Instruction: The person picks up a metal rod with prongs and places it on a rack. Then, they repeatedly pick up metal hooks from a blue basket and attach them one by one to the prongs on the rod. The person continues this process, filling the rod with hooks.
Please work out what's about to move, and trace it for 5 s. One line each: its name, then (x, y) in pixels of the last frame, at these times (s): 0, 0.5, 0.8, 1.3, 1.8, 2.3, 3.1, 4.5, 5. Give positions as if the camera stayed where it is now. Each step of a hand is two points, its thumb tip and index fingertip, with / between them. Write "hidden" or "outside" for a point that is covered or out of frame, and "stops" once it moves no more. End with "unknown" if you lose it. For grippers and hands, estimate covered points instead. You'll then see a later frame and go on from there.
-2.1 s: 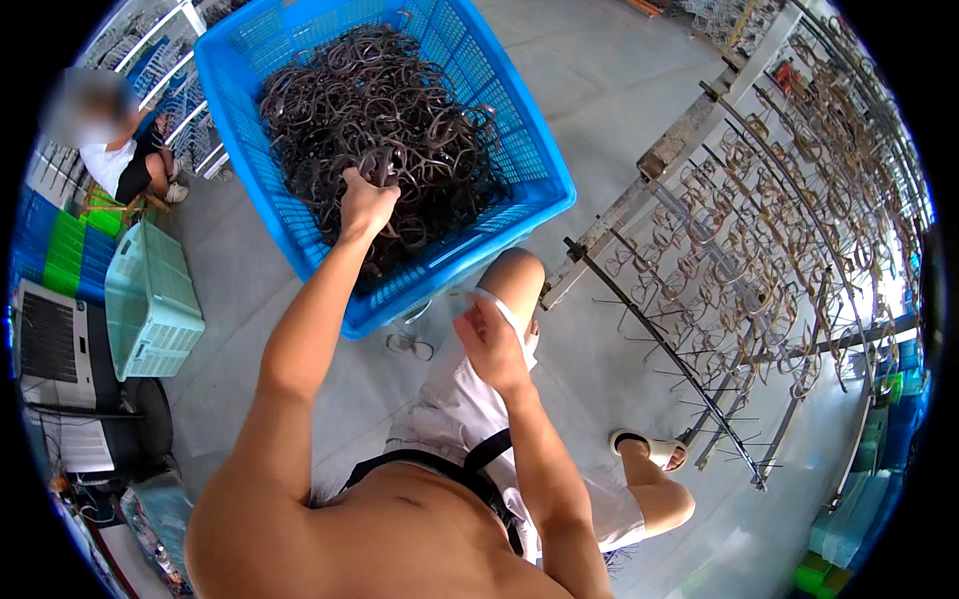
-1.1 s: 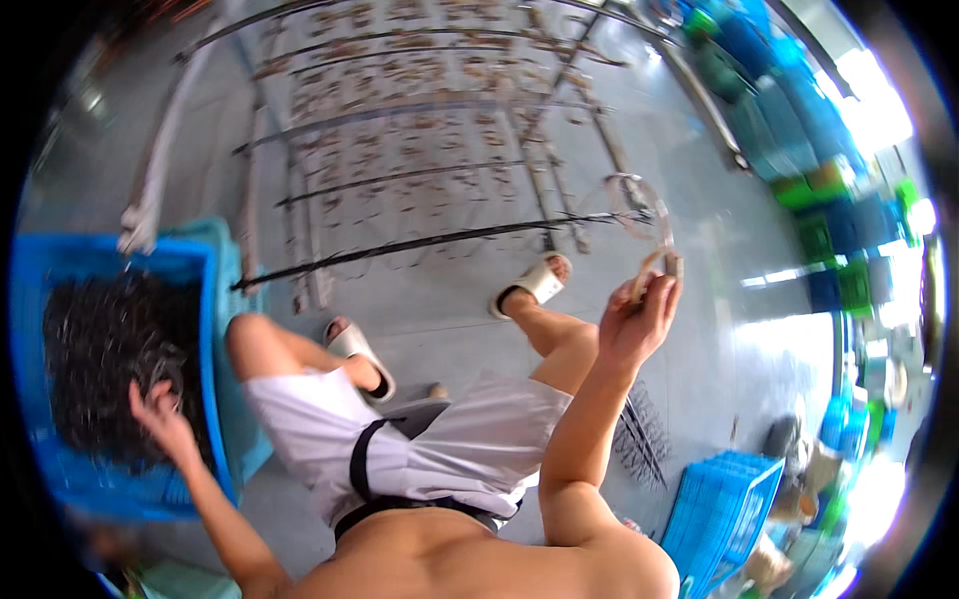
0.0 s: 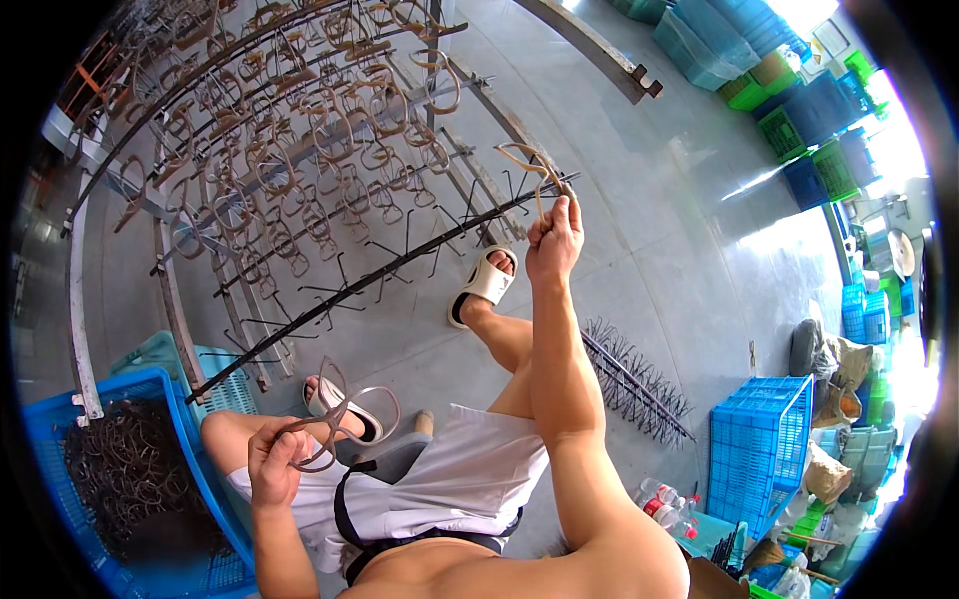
brown eyeglass-shaped frame: (532, 180) (519, 182) (512, 186) (521, 183) (524, 194) stops
brown eyeglass-shaped frame: (357, 419) (362, 403) (375, 408) (382, 405) (396, 377) (462, 208) (464, 206) (468, 209) (452, 217)
brown eyeglass-shaped frame: (328, 401) (336, 391) (349, 390) (356, 388) (352, 381) (369, 400) (367, 398) (366, 401) (377, 403)
left hand: (286, 439)/(298, 423) (300, 426)/(312, 413) (312, 423)/(326, 412) (320, 421)/(336, 410) (313, 417)/(335, 399) (325, 423)/(331, 401) (327, 426)/(335, 406) (331, 428)/(338, 410) (340, 429)/(349, 412)
right hand: (562, 199)/(555, 194) (549, 204)/(545, 191) (539, 210)/(534, 196) (547, 206)/(545, 192) (444, 355)/(439, 359) (496, 220)/(488, 215) (497, 224)/(488, 219) (502, 231)/(495, 220) (483, 242)/(478, 230)

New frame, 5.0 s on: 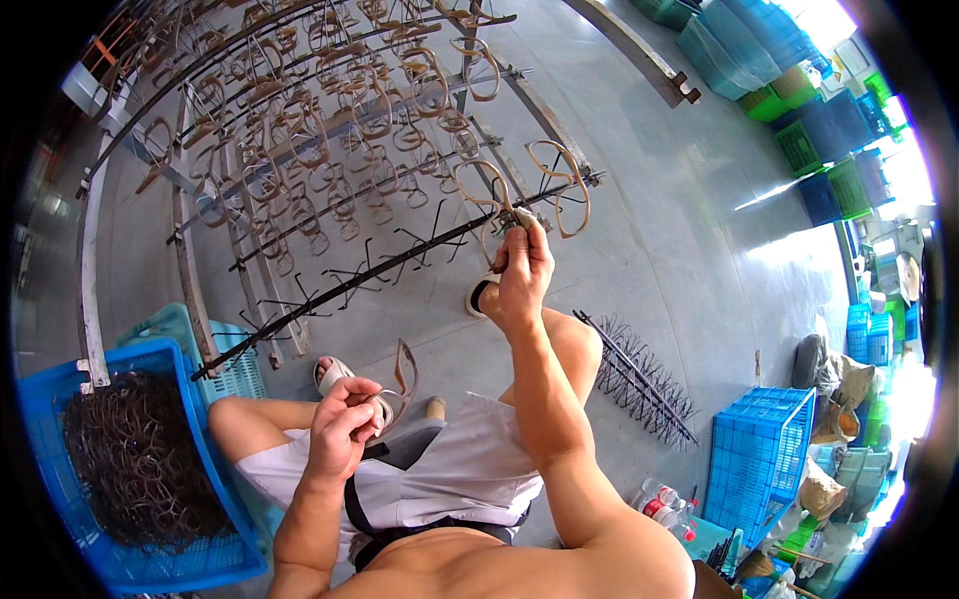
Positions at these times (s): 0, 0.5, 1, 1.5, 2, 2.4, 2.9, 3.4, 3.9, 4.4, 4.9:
brown eyeglass-shaped frame: (402, 383) (408, 386) (359, 356) (469, 243) (435, 225) (443, 223) (425, 235) (424, 238) (435, 234) (446, 229) (446, 229)
brown eyeglass-shaped frame: hidden hidden hidden hidden hidden hidden hidden (188, 453) (168, 455) (298, 364) (399, 250)
left hand: (363, 409)/(373, 391) (369, 409)/(381, 390) (307, 396)/(310, 378) (222, 398)/(211, 384) (200, 459)/(199, 459) (189, 467)/(187, 466) (176, 463)/(168, 456) (178, 464)/(174, 450) (155, 489)/(152, 476) (243, 460)/(240, 447) (190, 468)/(180, 454)
right hand: (515, 229)/(511, 217) (522, 221)/(519, 209) (440, 345)/(426, 299) (487, 264)/(486, 251) (471, 242)/(464, 231) (475, 242)/(465, 234) (460, 250)/(453, 237) (453, 252)/(448, 238) (428, 287)/(439, 273) (336, 385)/(331, 369) (423, 270)/(422, 256)

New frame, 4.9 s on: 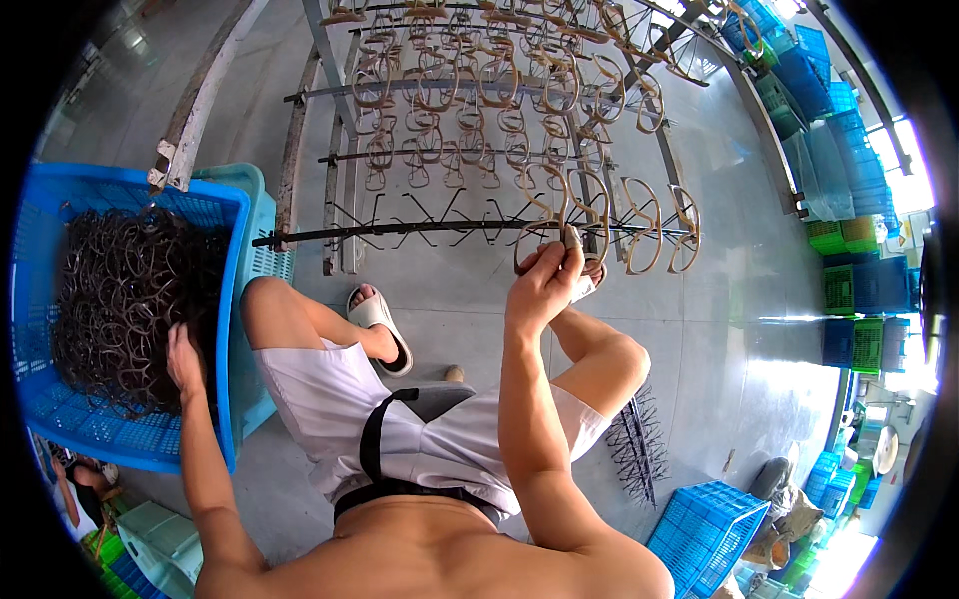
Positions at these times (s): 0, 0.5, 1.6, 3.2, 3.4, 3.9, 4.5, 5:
brown eyeglass-shaped frame: (542, 217) (525, 217) (514, 217) (507, 219) (508, 217) (512, 214) (496, 214) (489, 218)
brown eyeglass-shaped frame: hidden hidden hidden (209, 297) (220, 295) (245, 288) (267, 285) (292, 289)
left hand: (183, 337)/(180, 318) (177, 340)/(173, 331) (181, 340)/(180, 331) (190, 324)/(195, 305) (197, 322)/(205, 304) (217, 317)/(227, 298) (237, 312)/(249, 296) (260, 317)/(272, 301)
right hand: (558, 244)/(559, 231) (543, 243)/(534, 239) (530, 242)/(524, 235) (518, 249)/(515, 238) (517, 245)/(514, 236) (516, 244)/(523, 230) (507, 243)/(501, 235) (505, 246)/(501, 235)

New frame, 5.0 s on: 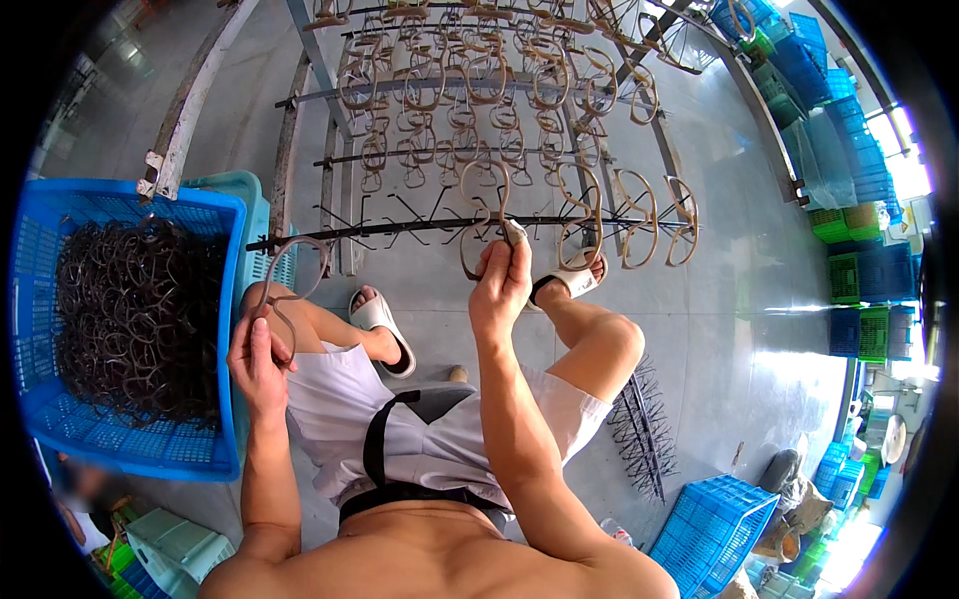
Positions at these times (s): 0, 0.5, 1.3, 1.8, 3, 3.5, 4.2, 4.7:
brown eyeglass-shaped frame: (484, 216) (504, 214) stops
brown eyeglass-shaped frame: (289, 292) (343, 296) (435, 215) (437, 213) (421, 217) (409, 216) (431, 216) (414, 216)
brown eyeglass-shaped frame: hidden hidden hidden hidden (190, 324) (211, 287) (272, 291) (282, 290)
left hand: (258, 321)/(269, 305) (300, 325)/(318, 312) (213, 333)/(212, 332) (203, 325)/(196, 311) (180, 328)/(170, 318) (193, 314)/(196, 306) (240, 313)/(250, 306) (246, 315)/(254, 304)
right hand: (501, 244)/(497, 232) (517, 240)/(517, 229) (454, 243)/(456, 228) (451, 240)/(451, 226) (434, 239)/(442, 220) (418, 239)/(427, 223) (441, 241)/(449, 222) (418, 243)/(428, 229)

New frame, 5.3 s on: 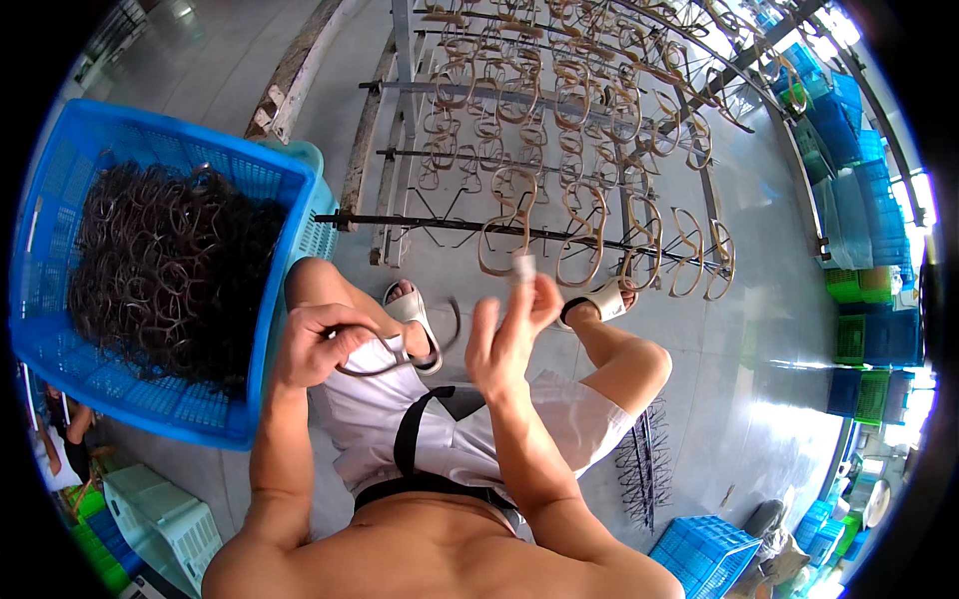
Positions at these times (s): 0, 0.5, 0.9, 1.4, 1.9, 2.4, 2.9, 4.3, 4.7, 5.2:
brown eyeglass-shaped frame: (402, 338) (375, 343) (393, 281) (466, 223) (463, 226) (454, 219) (442, 218) (448, 217) (423, 233) (423, 233)
left hand: (363, 328)/(365, 329) (330, 310)/(341, 310) (346, 298)/(358, 292) (245, 279)/(238, 256) (228, 257)/(229, 248) (246, 283)/(245, 271) (239, 285)/(247, 278) (243, 264)/(233, 257) (350, 236)/(348, 201) (397, 157)/(425, 165)
right hand: (479, 304)/(504, 270) (401, 317)/(395, 308) (390, 331)/(391, 306) (473, 247)/(479, 236) (469, 248)/(471, 242) (456, 246)/(461, 237) (446, 240)/(451, 226) (449, 246)/(455, 233) (642, 333)/(640, 329) (741, 301)/(748, 285)

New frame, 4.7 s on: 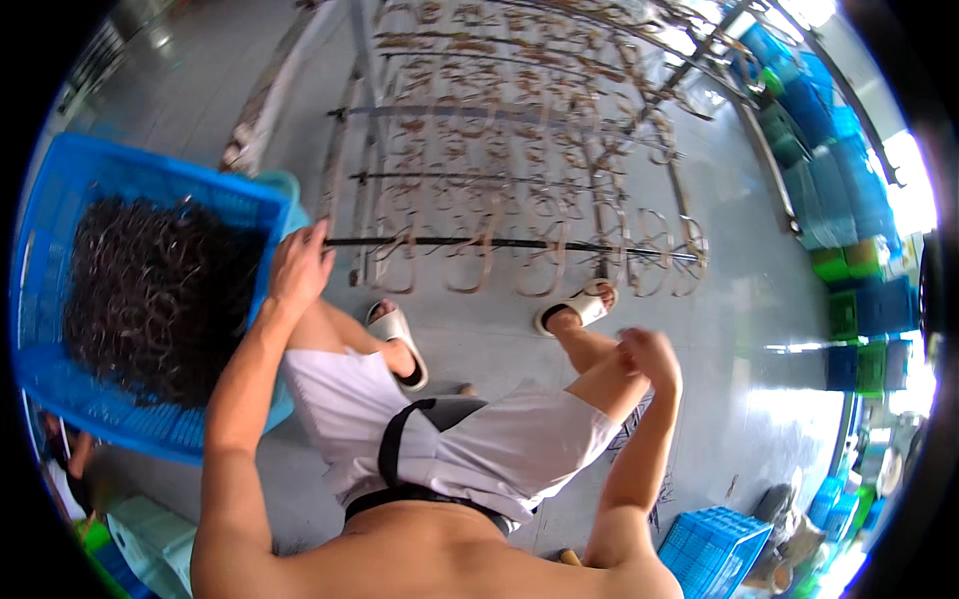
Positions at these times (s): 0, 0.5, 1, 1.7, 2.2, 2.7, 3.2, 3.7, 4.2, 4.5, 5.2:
brown eyeglass-shaped frame: hidden hidden hidden (289, 291) (722, 268) (685, 250) (678, 248) (671, 246) (689, 252) stops
brown eyeglass-shaped frame: hidden hidden hidden (265, 286) (454, 334) (463, 326) (470, 324) (484, 327) (526, 342) (547, 289) (646, 242)
left hand: (331, 257)/(327, 224) (369, 180)/(397, 186) (248, 273)/(234, 274) (276, 336)/(281, 320) (419, 334)/(423, 320) (432, 327)/(433, 315) (438, 325)/(441, 314) (452, 325)/(456, 315) (492, 324)/(499, 316) (510, 302)/(515, 291) (226, 252)/(212, 251)
right hand: (621, 334)/(619, 330) (721, 294)/(726, 278) (555, 335)/(560, 318) (321, 316)/(318, 314) (724, 286)/(723, 278) (694, 267)/(691, 255) (689, 269)/(687, 255) (679, 269)/(676, 253) (678, 285)/(694, 271) (606, 324)/(606, 287) (658, 264)/(660, 251)

